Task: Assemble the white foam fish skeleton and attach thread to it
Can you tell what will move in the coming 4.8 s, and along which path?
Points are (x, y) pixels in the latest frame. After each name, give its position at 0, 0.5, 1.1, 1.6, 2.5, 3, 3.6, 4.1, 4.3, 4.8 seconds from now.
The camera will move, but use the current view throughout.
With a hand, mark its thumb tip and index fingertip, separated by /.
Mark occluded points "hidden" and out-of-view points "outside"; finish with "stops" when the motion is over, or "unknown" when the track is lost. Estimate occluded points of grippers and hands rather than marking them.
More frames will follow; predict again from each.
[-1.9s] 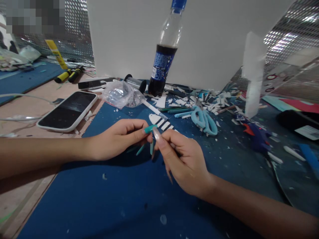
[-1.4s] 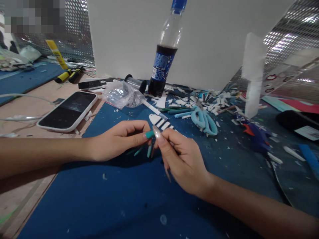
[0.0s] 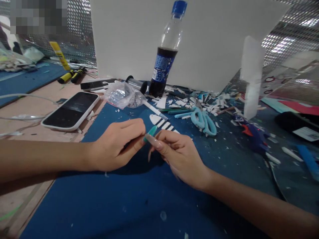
thin thread strung with small beads: (150, 144) (177, 165) (176, 164) (158, 138) (154, 141) (153, 140) (153, 140) (154, 140) (154, 141) (150, 136)
left hand: (141, 135)/(135, 147) (143, 140)/(134, 142) (135, 141)/(133, 143) (152, 131)/(144, 146) (151, 131)/(145, 144) (152, 132)/(146, 144) (153, 131)/(147, 144) (153, 134)/(150, 144) (155, 135)/(153, 145) (148, 126)/(138, 140)
right hand: (151, 139)/(154, 153) (163, 125)/(160, 143) (167, 121)/(163, 138) (164, 131)/(161, 150) (158, 138)/(158, 158) (159, 140)/(157, 158) (158, 139)/(159, 157) (158, 137)/(158, 155) (157, 137)/(160, 157) (156, 135)/(156, 157)

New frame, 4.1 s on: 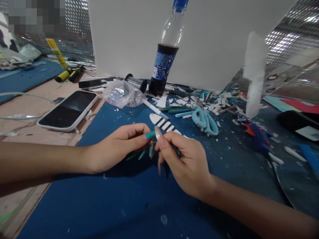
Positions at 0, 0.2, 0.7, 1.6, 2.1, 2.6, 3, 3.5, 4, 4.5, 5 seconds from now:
thin thread strung with small beads: (155, 141) (154, 142) (150, 137) (150, 138) (148, 140) (146, 138) (146, 136) (149, 136) (150, 140) (171, 171) (179, 170)
left hand: (153, 134)/(150, 145) (155, 136)/(153, 146) (148, 126)/(137, 141) (138, 124)/(132, 139) (145, 129)/(136, 141) (140, 127)/(131, 142) (137, 125)/(128, 140) (138, 127)/(132, 143) (145, 128)/(134, 143) (139, 124)/(134, 132) (125, 105)/(123, 109)
right hand: (159, 138)/(159, 157) (158, 138)/(161, 159) (157, 136)/(156, 159) (167, 127)/(155, 152) (149, 141)/(154, 156) (153, 138)/(153, 158) (155, 135)/(154, 159) (157, 132)/(158, 154) (154, 139)/(153, 155) (158, 128)/(159, 148) (162, 125)/(162, 145)

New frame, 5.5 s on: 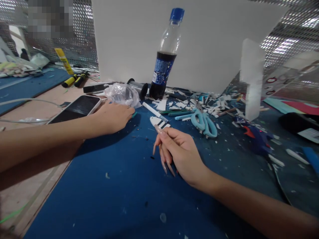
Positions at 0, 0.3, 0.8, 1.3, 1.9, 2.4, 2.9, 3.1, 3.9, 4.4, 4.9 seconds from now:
thin thread strung with small beads: (176, 171) (177, 172) (176, 172) (155, 136) (152, 139) (152, 139) (152, 140) (151, 140) (144, 133) (148, 146) (167, 168)
left hand: (130, 115)/(128, 118) (131, 108)/(126, 112) (135, 110)/(124, 117) (150, 131)/(144, 143) (150, 132)/(144, 146) (151, 131)/(144, 145) (151, 132)/(145, 146) (151, 133)/(144, 146) (135, 123)/(130, 136) (141, 136)/(130, 148) (130, 109)/(130, 116)
right hand: (158, 129)/(161, 149) (158, 128)/(160, 149) (157, 128)/(160, 148) (163, 134)/(160, 153) (159, 141)/(158, 160) (158, 142)/(159, 162) (157, 141)/(160, 161) (157, 141)/(161, 161) (155, 133)/(153, 143) (147, 146)/(149, 157) (157, 129)/(156, 148)

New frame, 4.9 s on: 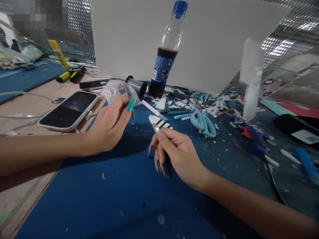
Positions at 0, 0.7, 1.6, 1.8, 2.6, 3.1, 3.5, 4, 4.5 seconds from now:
thin thread strung with small beads: (167, 169) (176, 170) (176, 169) (176, 167) (174, 161) (174, 161) (175, 160) (175, 161) (173, 159)
left hand: (129, 107)/(129, 114) (138, 118)/(134, 118) (142, 122)/(141, 124) (147, 132)/(144, 130) (140, 120)/(147, 121) (140, 120)/(141, 125) (147, 130)/(144, 133) (146, 138)/(141, 140) (145, 120)/(137, 128)
right hand: (156, 129)/(155, 149) (158, 127)/(157, 147) (161, 125)/(158, 145) (163, 124)/(161, 143) (172, 113)/(171, 129) (173, 112)/(165, 124) (175, 117)/(170, 125) (173, 118)/(172, 129) (172, 118)/(169, 132)

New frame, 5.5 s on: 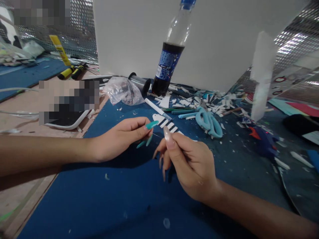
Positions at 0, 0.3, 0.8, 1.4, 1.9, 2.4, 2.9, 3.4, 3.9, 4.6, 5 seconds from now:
thin thread strung with small beads: (158, 135) (157, 136) (154, 138) (145, 134) (154, 140) (181, 168) (179, 165) (176, 162) (178, 157) (179, 159) (166, 145)
left hand: (152, 125)/(148, 137) (153, 126)/(148, 137) (150, 125)/(140, 136) (135, 118)/(129, 132) (146, 130)/(139, 140) (143, 126)/(140, 133) (148, 130)/(140, 137) (147, 136)/(143, 138) (147, 193)/(160, 192) (148, 138)/(141, 140) (158, 136)/(151, 151)
right hand: (167, 136)/(160, 157) (167, 137)/(161, 158) (161, 137)/(157, 156) (156, 138)/(158, 159) (163, 139)/(159, 157) (168, 125)/(165, 143) (173, 122)/(171, 140) (171, 119)/(167, 131) (166, 118)/(161, 132) (171, 122)/(165, 141) (171, 135)/(164, 154)

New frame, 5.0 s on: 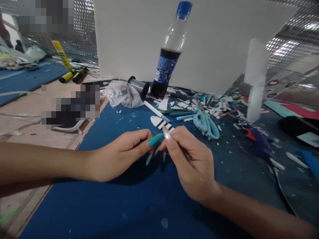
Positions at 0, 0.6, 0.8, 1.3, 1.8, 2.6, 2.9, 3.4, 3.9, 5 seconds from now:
thin thread strung with small beads: (163, 146) (154, 145) (153, 145) (153, 145) (153, 145) (155, 144) (155, 148) (160, 149) (171, 159) (155, 140)
left hand: (156, 137)/(149, 152) (152, 129)/(146, 146) (153, 130)/(146, 147) (154, 131)/(148, 147) (153, 132)/(147, 147) (155, 136)/(146, 153) (148, 137)/(139, 148) (148, 145)/(138, 151) (138, 156)/(136, 159) (152, 132)/(144, 148)
right hand: (168, 136)/(162, 154) (163, 144)/(157, 165) (162, 144)/(156, 166) (162, 143)/(156, 163) (162, 145)/(157, 164) (160, 143)/(158, 163) (156, 146)/(153, 163) (160, 139)/(158, 161) (166, 130)/(162, 151) (164, 139)/(159, 159)

